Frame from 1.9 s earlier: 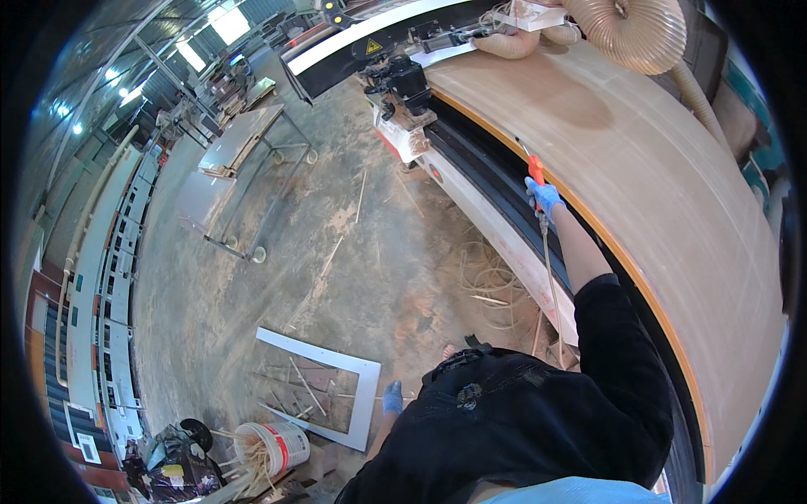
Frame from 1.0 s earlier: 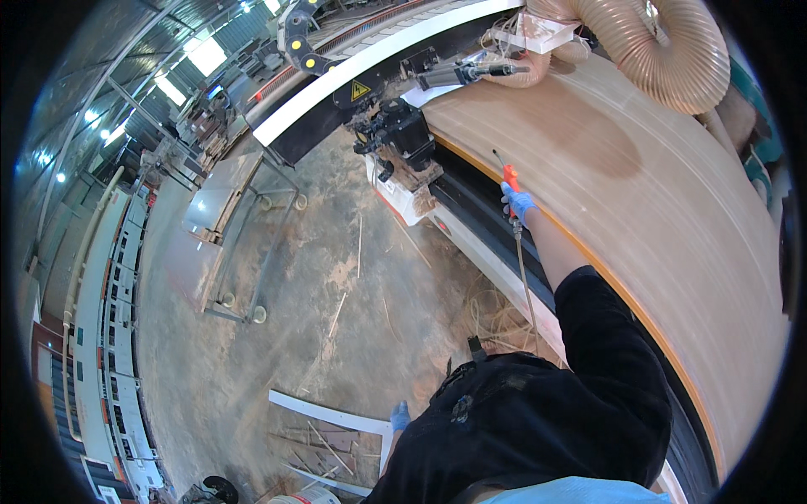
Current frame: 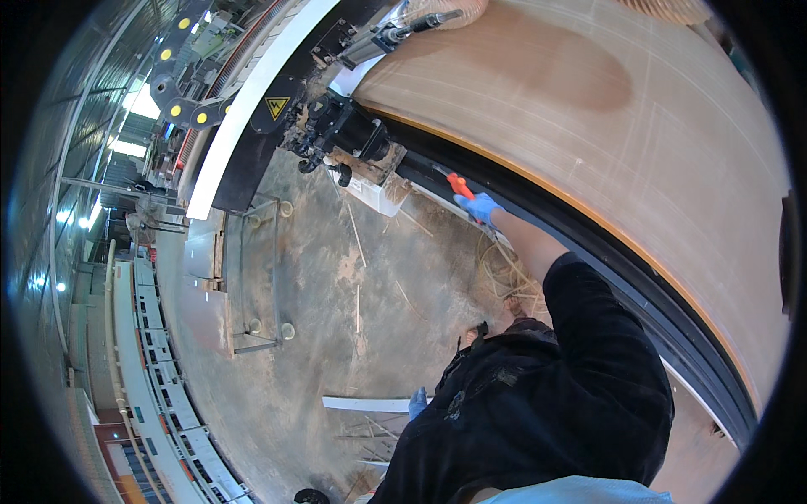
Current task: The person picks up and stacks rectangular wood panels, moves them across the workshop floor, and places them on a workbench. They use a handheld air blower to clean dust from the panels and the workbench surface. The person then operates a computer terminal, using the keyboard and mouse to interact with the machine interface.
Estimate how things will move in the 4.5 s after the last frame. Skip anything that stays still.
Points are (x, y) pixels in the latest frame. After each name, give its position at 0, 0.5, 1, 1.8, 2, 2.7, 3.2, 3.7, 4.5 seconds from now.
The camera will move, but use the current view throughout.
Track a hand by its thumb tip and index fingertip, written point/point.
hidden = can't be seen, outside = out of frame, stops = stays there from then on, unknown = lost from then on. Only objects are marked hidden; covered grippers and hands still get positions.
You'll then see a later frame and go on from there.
orange air blow gun with hose: (460, 186) (512, 219) (508, 217) (697, 160) (658, 116) (498, 103) (553, 81) (450, 167) (375, 195)
left hand: (424, 387)/(425, 389) (435, 385)/(432, 384) (433, 367)/(434, 367) (444, 366)/(444, 367) (447, 365)/(445, 366) (449, 377)/(452, 378) (416, 370)/(420, 371) (360, 366)/(364, 366) (337, 302)/(344, 305)
right hand: (455, 198)/(470, 216) (506, 236)/(517, 241) (504, 231)/(514, 238) (680, 144)/(677, 153) (639, 115)/(640, 124) (489, 120)/(501, 130) (534, 86)/(539, 99) (433, 185)/(444, 193) (374, 211)/(380, 209)

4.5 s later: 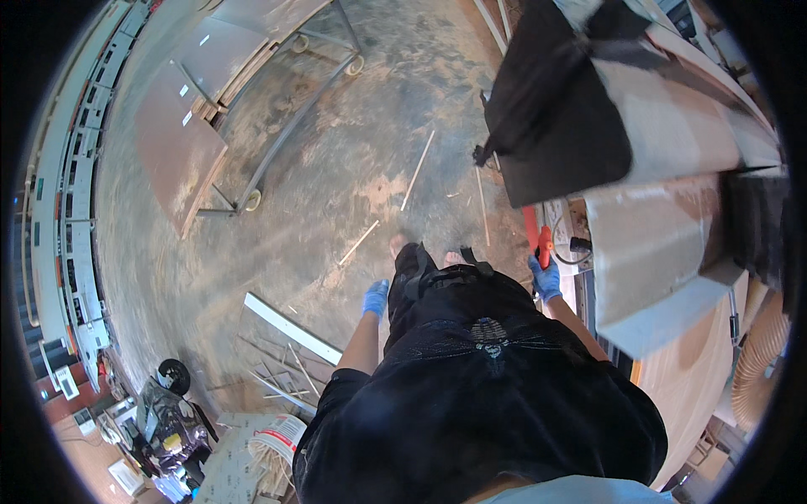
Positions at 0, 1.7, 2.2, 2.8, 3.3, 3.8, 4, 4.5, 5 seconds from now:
orange air blow gun with hose: (545, 243) (504, 146) (559, 73) (549, 35) (602, 51) (631, 101) (644, 101) (668, 93) (697, 107)
left hand: (386, 280)/(385, 281) (395, 90)/(393, 96) (357, 55)/(356, 61) (387, 30)/(384, 36) (387, 41)/(384, 46) (454, 7)/(450, 12) (459, 7)/(455, 12) (475, 7)/(468, 11) (493, 8)/(486, 11)
right hand: (530, 257)/(533, 256) (486, 139)/(496, 153) (543, 62)/(538, 72) (535, 31)/(530, 41) (588, 41)/(584, 52) (622, 91)/(612, 97) (636, 91)/(626, 97) (660, 83)/(652, 90) (689, 94)/(682, 106)

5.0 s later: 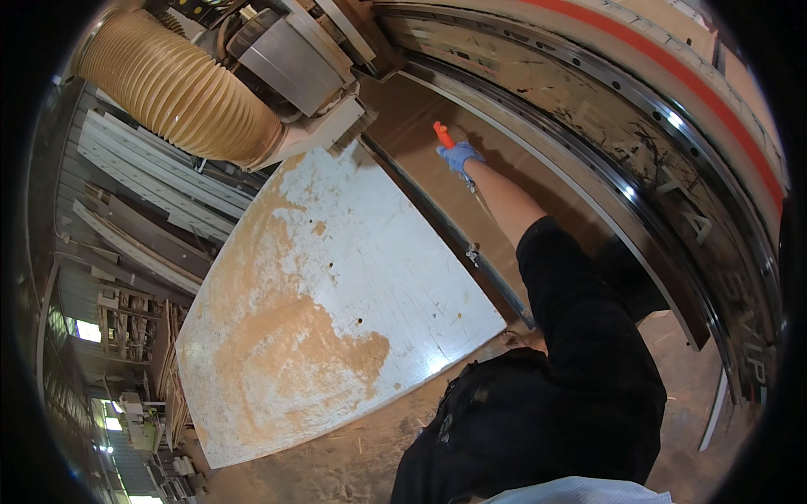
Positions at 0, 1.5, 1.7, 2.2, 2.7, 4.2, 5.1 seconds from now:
orange air blow gun with hose: (444, 135) (405, 181) (407, 186) (521, 165) (512, 155) (672, 463) (614, 457)
left hand: (426, 415)/(431, 418) (453, 415)/(457, 414) (451, 414)/(456, 413) (456, 413)/(461, 412) (452, 410)/(457, 408) (536, 427)/(537, 422) (523, 411)/(521, 407)
right hand: (436, 150)/(453, 157) (403, 200)/(419, 202) (407, 202)/(425, 207) (511, 174)/(517, 183) (504, 171)/(513, 178) (676, 477)/(681, 472) (618, 471)/(620, 468)

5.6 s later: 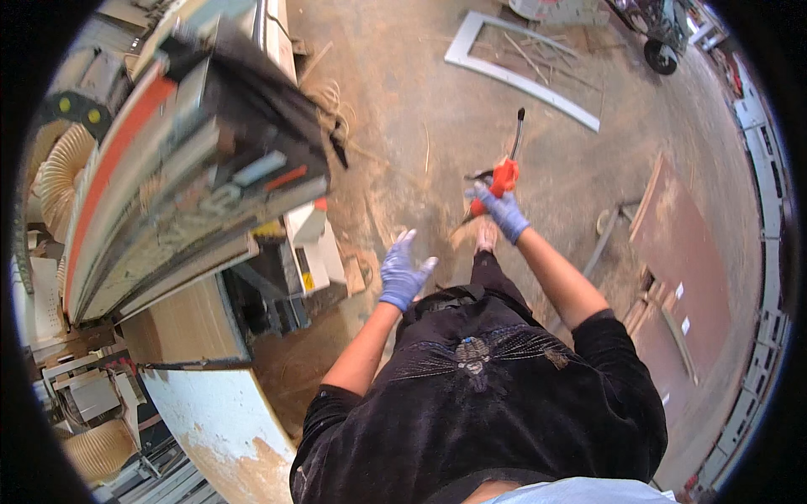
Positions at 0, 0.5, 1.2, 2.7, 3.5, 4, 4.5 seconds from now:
orange air blow gun with hose: (503, 178) (453, 88) (189, 99) (231, 176) (244, 189) hidden hidden
left hand: (434, 261)/(414, 234) (463, 110)/(438, 92) (201, 96)/(213, 102) (238, 156)/(232, 189) (365, 69)/(364, 78) (356, 15)/(352, 22) outside
right hand: (477, 188)/(477, 182) (508, 146)/(499, 137) (520, 108)/(520, 111) (460, 48)/(462, 51) (452, 11)/(457, 16) outside outside

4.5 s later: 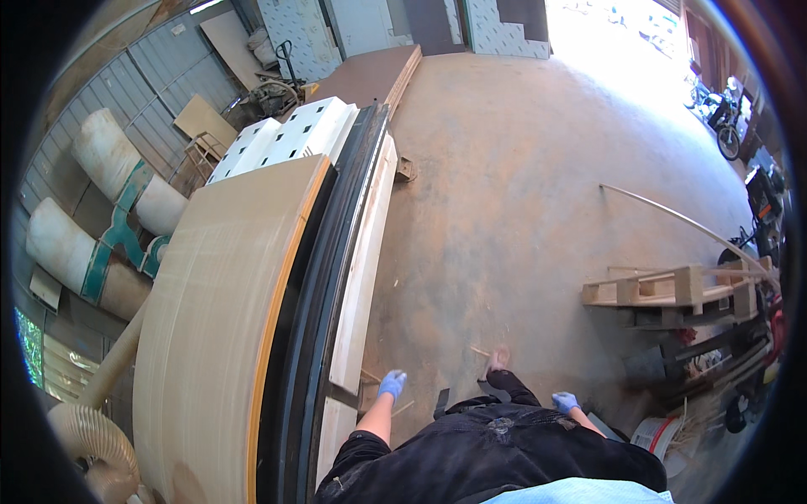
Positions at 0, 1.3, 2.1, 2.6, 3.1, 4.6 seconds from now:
large brown wood panel: (368, 76) (368, 76) (368, 76) (368, 76) (368, 76) (340, 92)
left hand: (406, 374)/(401, 372) (409, 153)/(406, 156) (415, 114)/(415, 119) (388, 107)/(389, 111) (378, 113)/(380, 118) (359, 126)/(363, 131)
right hand: (552, 395)/(552, 397) (527, 187)/(530, 192) (446, 94)/(449, 98) (412, 89)/(415, 93) (380, 108)/(384, 111) (377, 109)/(377, 118)

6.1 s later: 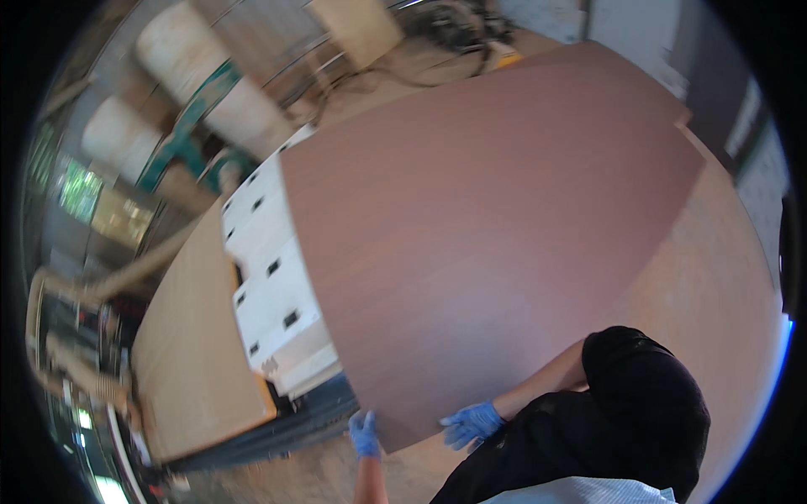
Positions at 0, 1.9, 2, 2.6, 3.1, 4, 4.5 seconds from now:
large brown wood panel: (485, 233) (716, 123) (715, 121) (696, 98) (679, 91) (660, 91) (621, 130)
left hand: (370, 413)/(366, 409) (734, 180)/(735, 176) (735, 179)/(736, 175) (720, 138)/(720, 136) (702, 127)/(700, 123) (711, 145)/(707, 143) (682, 188)/(681, 203)
right hand: (440, 416)/(441, 431) (774, 163)/(768, 155) unknown

